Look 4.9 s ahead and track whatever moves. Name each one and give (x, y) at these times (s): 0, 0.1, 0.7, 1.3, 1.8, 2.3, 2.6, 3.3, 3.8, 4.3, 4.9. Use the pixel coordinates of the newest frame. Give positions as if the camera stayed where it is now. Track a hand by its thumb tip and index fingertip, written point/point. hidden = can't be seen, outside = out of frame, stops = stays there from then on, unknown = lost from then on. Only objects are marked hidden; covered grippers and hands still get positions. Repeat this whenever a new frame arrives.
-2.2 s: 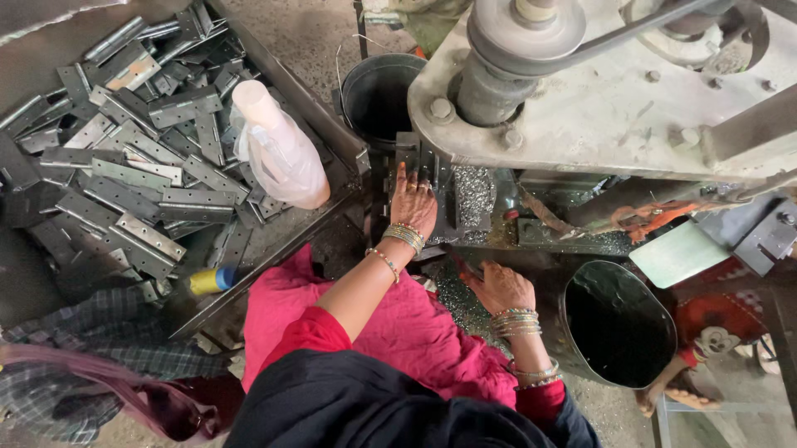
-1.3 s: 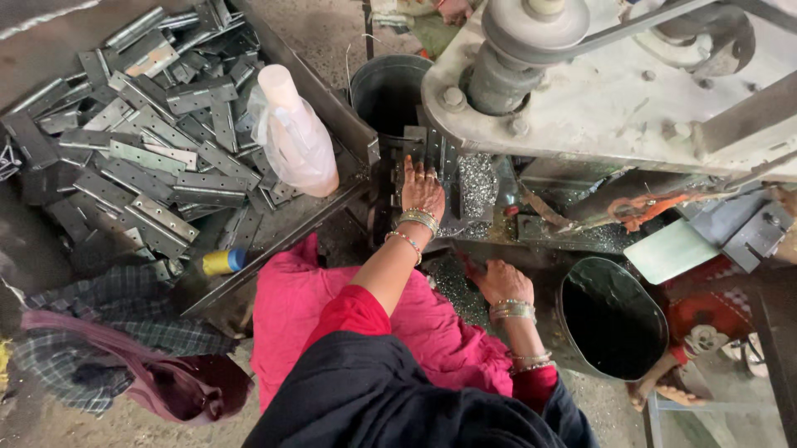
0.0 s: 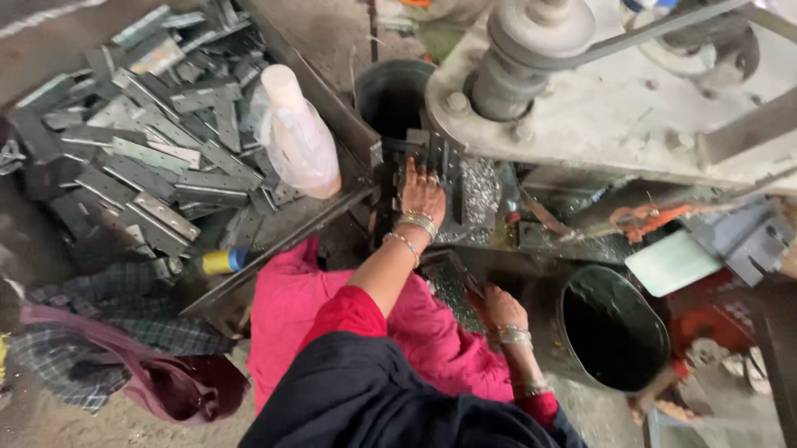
steel hinge: (232, 165) (232, 165) (232, 165) (213, 151) (228, 144) (389, 263) (415, 285) (427, 196) (432, 196) (433, 193) (431, 186)
metal tube lever handle of the drill machine: (467, 275) (472, 274) (482, 261) (482, 261) (482, 261) (482, 261) (482, 261) (469, 251) (470, 253) (469, 268) (465, 263)
left hand: (440, 193)/(435, 184) (443, 192)/(439, 180) (387, 258)/(387, 235) (231, 155)/(220, 156) (226, 176)/(218, 162) (387, 282)/(383, 259) (407, 286)/(412, 268) (426, 216)/(428, 189) (435, 217)/(434, 197) (438, 217)/(438, 193) (436, 216)/(431, 204)
right hand: (470, 292)/(486, 293) (472, 291)/(490, 297) (473, 264)/(484, 264) (494, 259)/(502, 263) (493, 252)/(500, 253) (390, 304)/(412, 253) (423, 302)/(424, 274) (472, 260)/(486, 254) (472, 260)/(488, 258) (473, 279)/(489, 284) (464, 281)/(486, 288)

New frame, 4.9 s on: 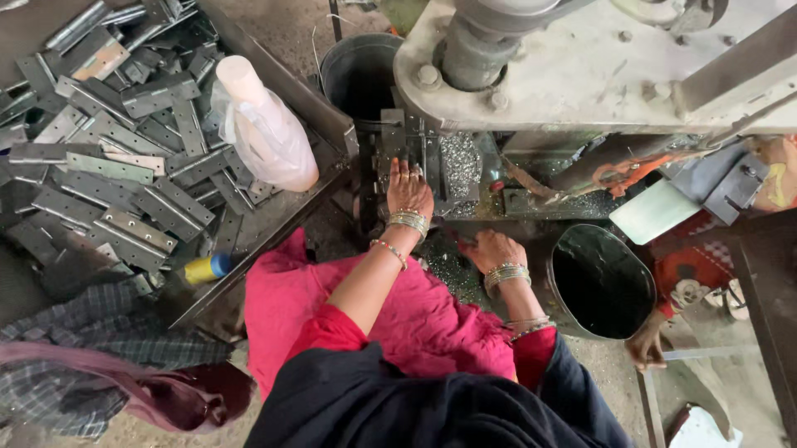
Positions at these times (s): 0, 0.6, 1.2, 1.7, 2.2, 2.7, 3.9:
steel hinge: (416, 164) (410, 160) (413, 147) (412, 154) (412, 132) (410, 181) (407, 182)
metal tube lever handle of the drill machine: (460, 239) (455, 258) (456, 248) (458, 257) (461, 256) (464, 234) (464, 234)
left hand: (425, 194)/(418, 183) (423, 189)/(414, 173) (420, 171)/(416, 156) (418, 170)/(415, 157) (417, 149)/(417, 129) (419, 204)/(410, 172) (412, 207)/(421, 189)
right hand: (461, 258)/(484, 262) (453, 270)/(469, 274) (458, 265)/(475, 265) (457, 269)/(473, 267) (458, 265)/(475, 264) (477, 197)/(486, 197) (479, 202)/(483, 208)

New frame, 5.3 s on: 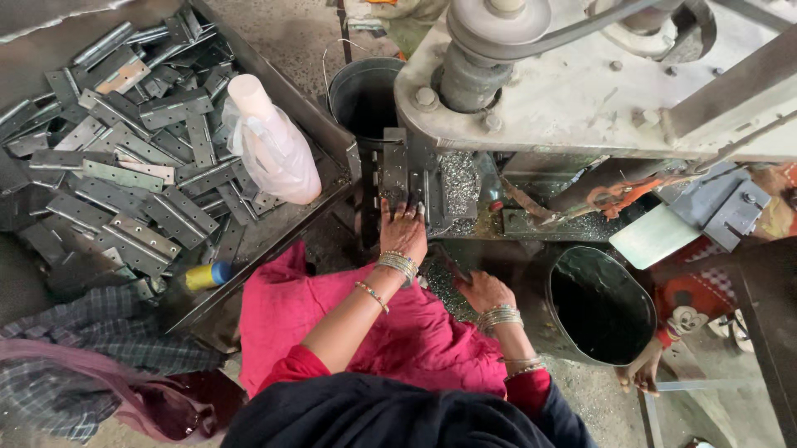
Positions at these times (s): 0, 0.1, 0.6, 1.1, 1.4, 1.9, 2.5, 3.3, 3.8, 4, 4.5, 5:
steel hinge: (417, 202) (415, 197) (415, 190) (414, 184) (417, 190) (418, 192) (418, 175) (403, 147) hidden hidden hidden hidden
steel hinge: (182, 217) (182, 217) (182, 217) (182, 217) (182, 217) (182, 217) (182, 217) (182, 217) (182, 217) (181, 219) (157, 224) (406, 220)
metal tube lever handle of the drill machine: (455, 270) (451, 253) (457, 274) (454, 269) (454, 265) (455, 256) (454, 259) (454, 279) (464, 254) stops
left hand: (417, 222)/(418, 200) (419, 220)/(417, 202) (421, 216)/(416, 206) (424, 216)/(417, 208) (422, 218)/(412, 208) (423, 217)/(416, 211) (419, 203)/(416, 196) (412, 167)/(411, 168) (236, 222)/(223, 209) (215, 225)/(203, 218) (185, 229)/(182, 215) (419, 240)/(424, 230)
right hand: (454, 279)/(471, 280) (451, 261)/(473, 263) (449, 289)/(470, 293) (449, 284)/(468, 290) (452, 278)/(472, 279) (452, 265)/(474, 264) (453, 278)/(470, 276) (454, 299)/(468, 299) (481, 236)/(493, 242) (482, 238)/(496, 244) (479, 244)/(491, 248) (477, 231)/(488, 236)

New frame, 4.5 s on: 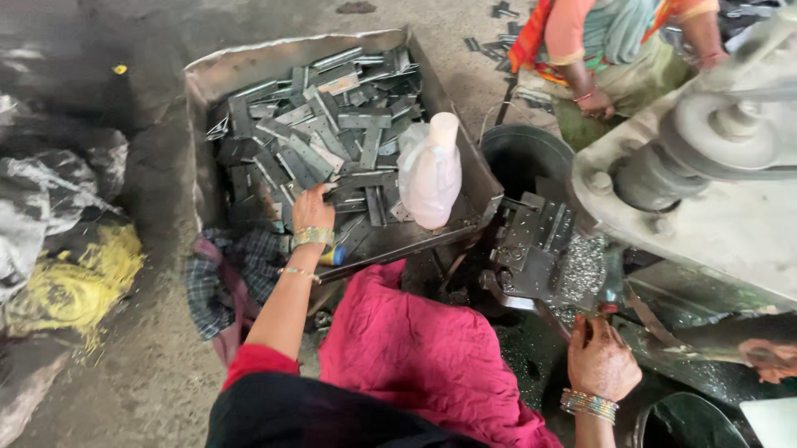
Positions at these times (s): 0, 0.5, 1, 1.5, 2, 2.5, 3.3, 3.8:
steel hinge: (319, 190) (521, 268) (531, 266) (536, 268) (532, 267) (539, 253) (537, 254) (546, 249)
left hand: (327, 202)/(328, 190) (518, 292)/(526, 285) (526, 293)/(528, 278) (526, 294)/(530, 279) (526, 290)/(525, 276) (527, 281)/(528, 267) (530, 277)/(529, 263) (533, 275)/(531, 260)
right hand: (580, 322)/(591, 331) (584, 308)/(594, 317) (564, 321)/(586, 327) (557, 330)/(578, 338) (557, 319)/(579, 329) (554, 326)/(575, 339) (552, 336)/(573, 344) (550, 343)/(569, 354)

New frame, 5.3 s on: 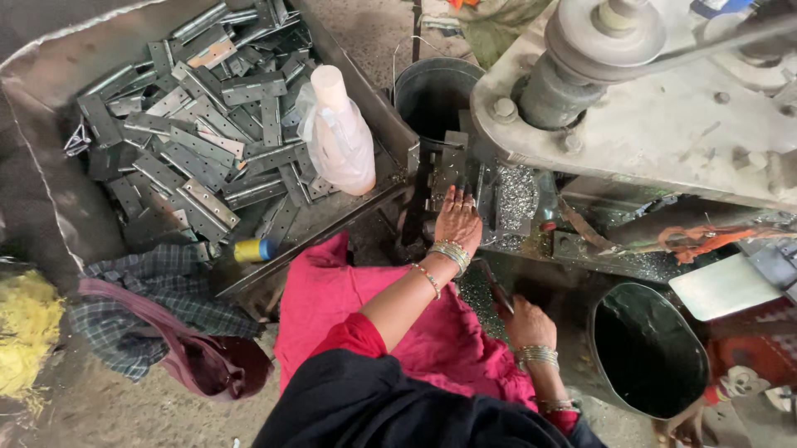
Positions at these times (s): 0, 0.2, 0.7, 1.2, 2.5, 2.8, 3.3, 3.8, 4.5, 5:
steel hinge: (471, 190) (469, 195) (462, 188) (464, 189) (470, 179) (465, 172) (458, 180) (454, 174) (443, 206) (480, 205)
metal tube lever handle of the drill machine: (501, 295) (496, 291) (489, 284) (492, 269) (495, 298) (496, 263) (489, 270) (484, 280) (504, 275) (504, 275)
left hand: (473, 215)/(466, 201) (474, 219)/(468, 205) (466, 213)/(463, 201) (464, 220)/(459, 209) (465, 203)/(461, 195) (470, 190)/(465, 185) (462, 197)/(456, 192) (457, 188)/(452, 182) (443, 249)/(446, 220) (486, 221)/(488, 213)
right hand: (494, 302)/(512, 305) (495, 297)/(514, 296) (486, 298)/(506, 304) (487, 285)/(508, 283) (482, 309)/(498, 314) (492, 285)/(512, 285) (485, 284)/(505, 290) (481, 294)/(496, 297) (506, 248)/(515, 255) (520, 249)/(519, 264)

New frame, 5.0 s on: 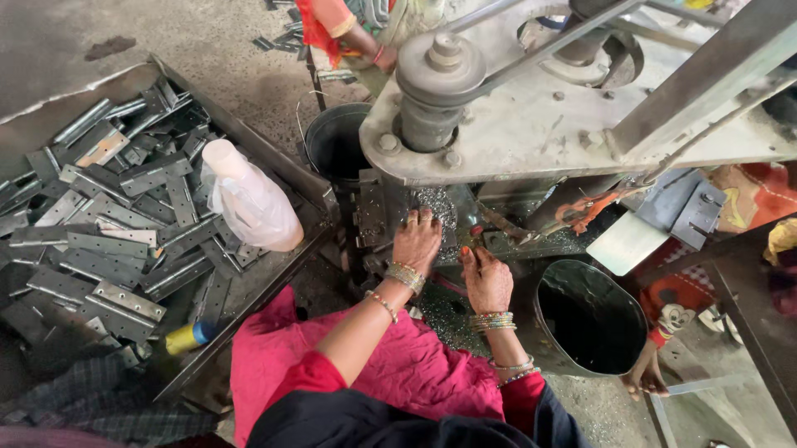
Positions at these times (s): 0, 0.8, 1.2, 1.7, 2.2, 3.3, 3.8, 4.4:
steel hinge: (421, 218) (407, 233) (406, 210) (405, 200) (405, 210) (402, 199) (396, 182) hidden
metal tube lever handle of the drill machine: (450, 284) (450, 284) (452, 271) (443, 259) (448, 278) (447, 283) (442, 275) (436, 276)
left hand: (430, 231)/(430, 223) (411, 255)/(408, 239) (411, 232)/(408, 217) (414, 229)/(406, 218) (412, 235)/(406, 225) (410, 222)/(404, 210) (402, 198)/(396, 198) (346, 267)/(344, 253)
right hand: (464, 249)/(468, 263) (465, 244)/(476, 255) (462, 270)/(477, 276) (448, 276)/(469, 273) (449, 288)/(471, 291) (448, 293)/(469, 293) (449, 286)/(468, 288) (449, 280)/(457, 263)

